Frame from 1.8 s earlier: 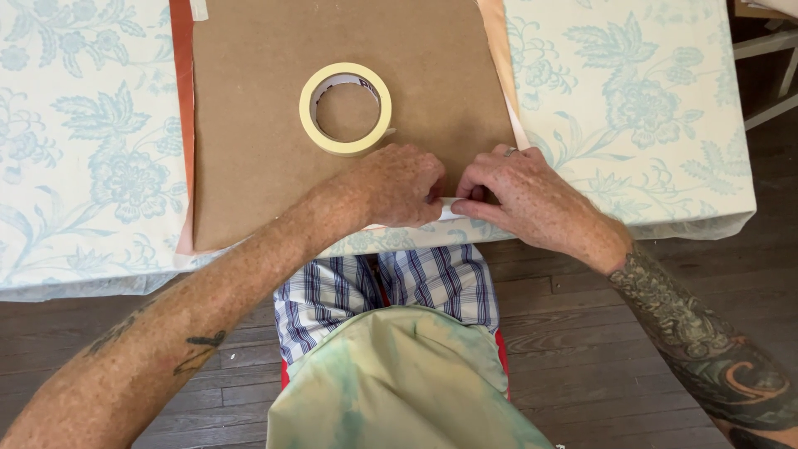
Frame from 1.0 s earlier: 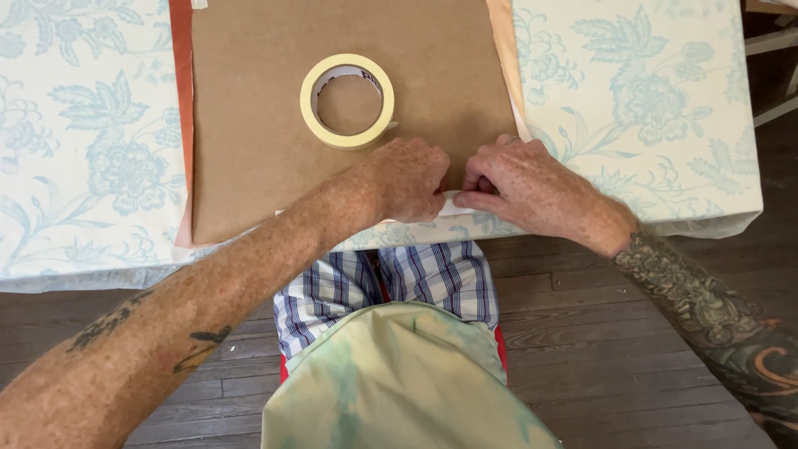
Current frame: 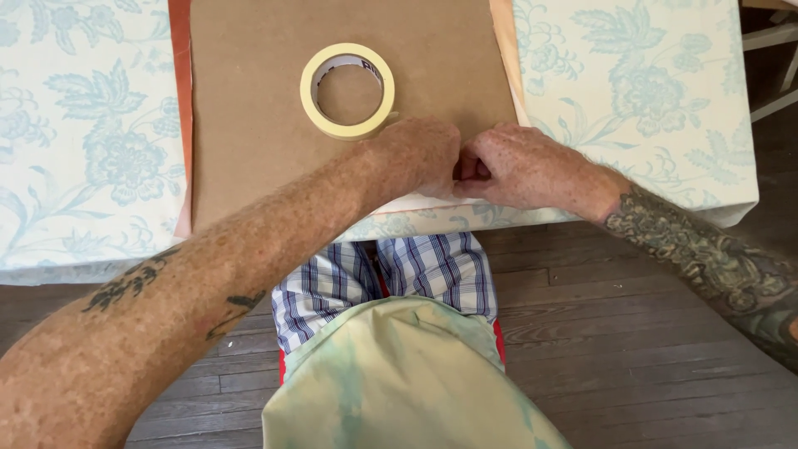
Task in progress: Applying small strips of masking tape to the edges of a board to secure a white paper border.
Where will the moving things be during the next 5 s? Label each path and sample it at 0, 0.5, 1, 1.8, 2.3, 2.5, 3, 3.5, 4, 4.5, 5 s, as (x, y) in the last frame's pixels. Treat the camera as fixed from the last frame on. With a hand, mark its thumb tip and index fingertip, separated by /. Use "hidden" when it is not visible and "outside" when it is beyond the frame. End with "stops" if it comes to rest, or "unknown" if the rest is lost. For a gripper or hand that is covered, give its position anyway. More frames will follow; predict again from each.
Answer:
roll of masking tape: (347, 90) (347, 90) (347, 90) (347, 90) (347, 90) (347, 90) (347, 90) (328, 95) (346, 101) (350, 113) (319, 71)
strip of masking tape: hidden hidden hidden hidden hidden hidden hidden (395, 132) (424, 125) (418, 121) (348, 184)
white-bordered orange paper sheet: (405, 205) (389, 205) (390, 212) (437, 200) (356, 212) (354, 212) (377, 202) stops
left hand: (451, 182)/(439, 169) (440, 201)/(428, 159) (438, 205)/(424, 178) (421, 196)/(423, 187) (446, 244)/(438, 204) (437, 243)/(434, 207) (402, 197)/(396, 139) (378, 133)/(386, 113) (397, 129)/(397, 128) (387, 109)/(389, 113) (376, 109)/(390, 40)
right hand: (454, 199)/(466, 188) (460, 198)/(477, 182) (469, 197)/(485, 179) (480, 162)/(482, 169) (441, 185)/(462, 192) (461, 187)/(488, 192) (424, 141)/(422, 90) (415, 140)/(419, 109) (400, 131)/(409, 116) (400, 111)/(401, 106) (346, 200)/(342, 172)

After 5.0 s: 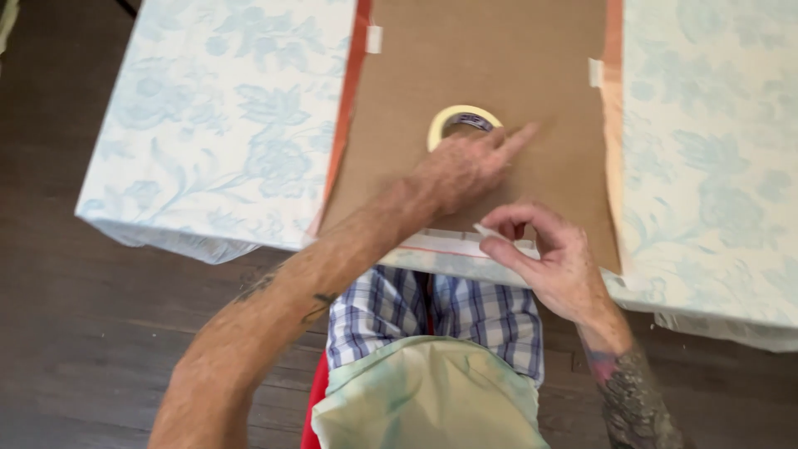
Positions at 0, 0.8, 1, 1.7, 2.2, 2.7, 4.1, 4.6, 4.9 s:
roll of masking tape: (465, 132) (480, 155) stops
strip of masking tape: (489, 232) (423, 227) (413, 226) (393, 227) stops
white-bordered orange paper sheet: (459, 246) (413, 244) (414, 245) (437, 243) (438, 244) (441, 246) (449, 251) stops
left hand: (503, 173)/(540, 124) (349, 249)/(350, 243) (347, 240)/(346, 236) (348, 239)/(347, 229) (353, 238)/(351, 226) (345, 249)/(340, 237) (321, 242)/(315, 248) (331, 239)/(332, 239) (334, 235)/(332, 234)
right hand: (483, 245)/(486, 221) (421, 233)/(427, 218) (414, 233)/(415, 220) (395, 232)/(400, 222) (387, 237)/(389, 228) (390, 232)/(394, 227) stops

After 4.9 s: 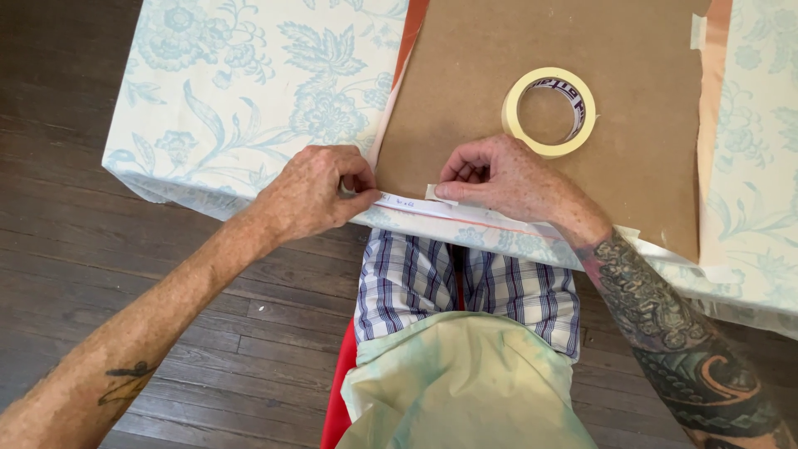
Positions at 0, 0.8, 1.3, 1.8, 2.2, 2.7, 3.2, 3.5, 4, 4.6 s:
strip of masking tape: (438, 193) (430, 202) (429, 202) stops
white-bordered orange paper sheet: (480, 216) (473, 217) (471, 217) (462, 218) (426, 211) (398, 204) (429, 209) (438, 209) (428, 207) (428, 208)
right hand: (439, 197)/(443, 192) (426, 202)/(433, 195) (425, 204)/(430, 197) (424, 208)/(428, 198) (425, 205)/(427, 195) (415, 203)/(428, 180) (438, 205)/(445, 175) (450, 200)/(448, 187) (442, 205)/(439, 197) (437, 203)/(430, 192)

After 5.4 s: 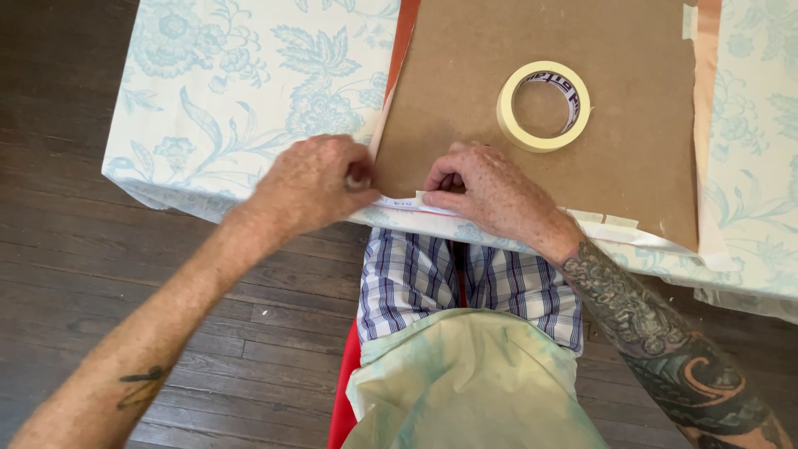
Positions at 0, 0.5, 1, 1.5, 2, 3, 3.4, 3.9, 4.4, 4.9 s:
white-bordered orange paper sheet: (430, 210) (438, 208) (454, 213) (465, 213) (476, 214) (498, 213) (507, 217) (508, 217) (514, 219) (496, 221)
left hand: (375, 192)/(365, 185) (415, 199)/(414, 197) (415, 194)/(413, 195) (415, 188)/(409, 194) (415, 188)/(405, 196) (420, 190)/(403, 186) (416, 201)/(398, 181) (424, 200)/(399, 175) (395, 164)/(404, 161) (380, 213)/(382, 194)
right hand: (425, 201)/(433, 196) (430, 205)/(433, 198) (439, 201)/(448, 198) (439, 200)/(456, 198) (442, 203)/(452, 196) (437, 206)/(446, 190) (440, 201)/(456, 180) (441, 199)/(460, 182) (447, 179)/(455, 188) (432, 200)/(461, 198)

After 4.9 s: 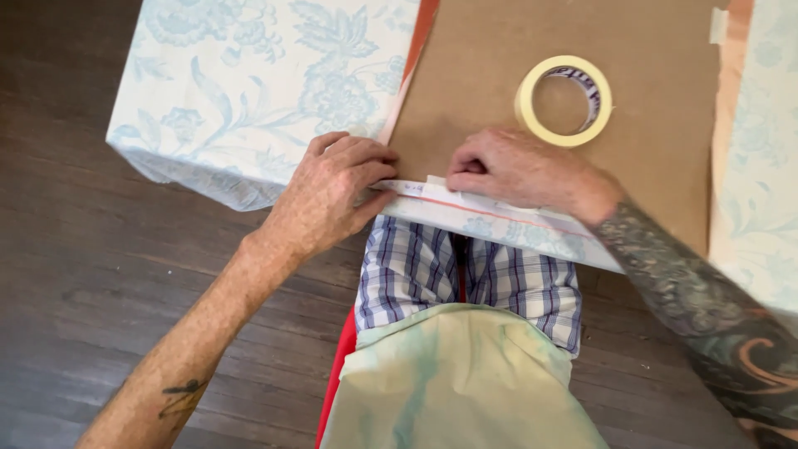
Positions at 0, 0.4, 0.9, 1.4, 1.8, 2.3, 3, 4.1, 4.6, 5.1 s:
roll of masking tape: (564, 101) (564, 101) (564, 101) (573, 95) (603, 111) (598, 99) (627, 117) (634, 125) (622, 102) (614, 125)
strip of masking tape: hidden hidden hidden hidden hidden (647, 147) (676, 169) (674, 162) (703, 166) (626, 226)
white-bordered orange paper sheet: (511, 215) (513, 215) (502, 211) (535, 220) stops
left hand: (392, 199)/(396, 179) (397, 197)/(398, 180) (397, 201)/(400, 170) (558, 150)/(595, 117) (585, 159)/(643, 125) (606, 157)/(658, 121) (639, 175)/(663, 157) (660, 138)/(662, 142) (633, 145)/(664, 144) (496, 211)/(521, 169)
right hand: (448, 188)/(477, 189) (447, 189)/(481, 191) (468, 170)/(475, 170) (602, 155)/(661, 86) (634, 142)/(660, 113) (634, 159)/(663, 123) (656, 176)/(685, 143) (651, 150)/(661, 147) (675, 171)/(713, 151) (601, 238)/(631, 178)

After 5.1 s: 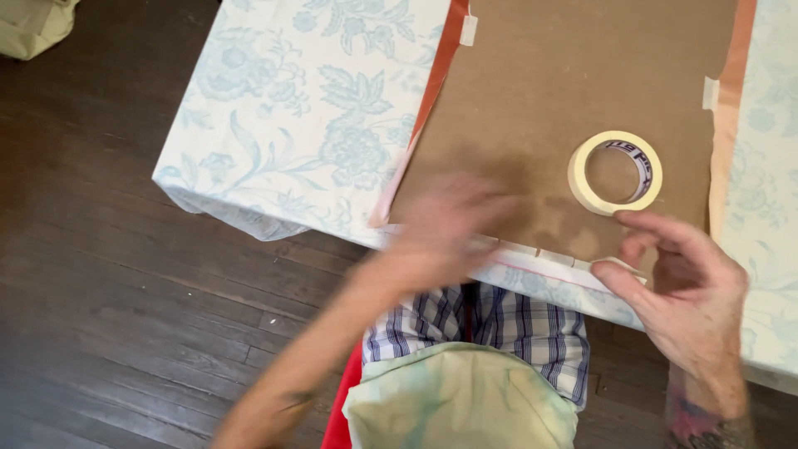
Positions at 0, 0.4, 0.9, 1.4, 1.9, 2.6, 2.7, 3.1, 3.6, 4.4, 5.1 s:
strip of masking tape: (620, 263) (469, 219) (410, 198) (405, 212) (405, 215) (403, 215) (402, 215) (399, 215) (398, 214) stops
white-bordered orange paper sheet: (530, 263) (502, 247) (483, 238) (491, 243) (492, 241) (492, 244) (492, 243) (483, 243) (466, 237) (424, 229) (416, 227)
left hand: (495, 243)/(519, 203) (385, 233)/(381, 218) (379, 217)/(376, 213) stops
right hand: (595, 273)/(623, 216) (477, 229)/(480, 214) (411, 207)/(418, 195) (397, 211)/(407, 201) stops

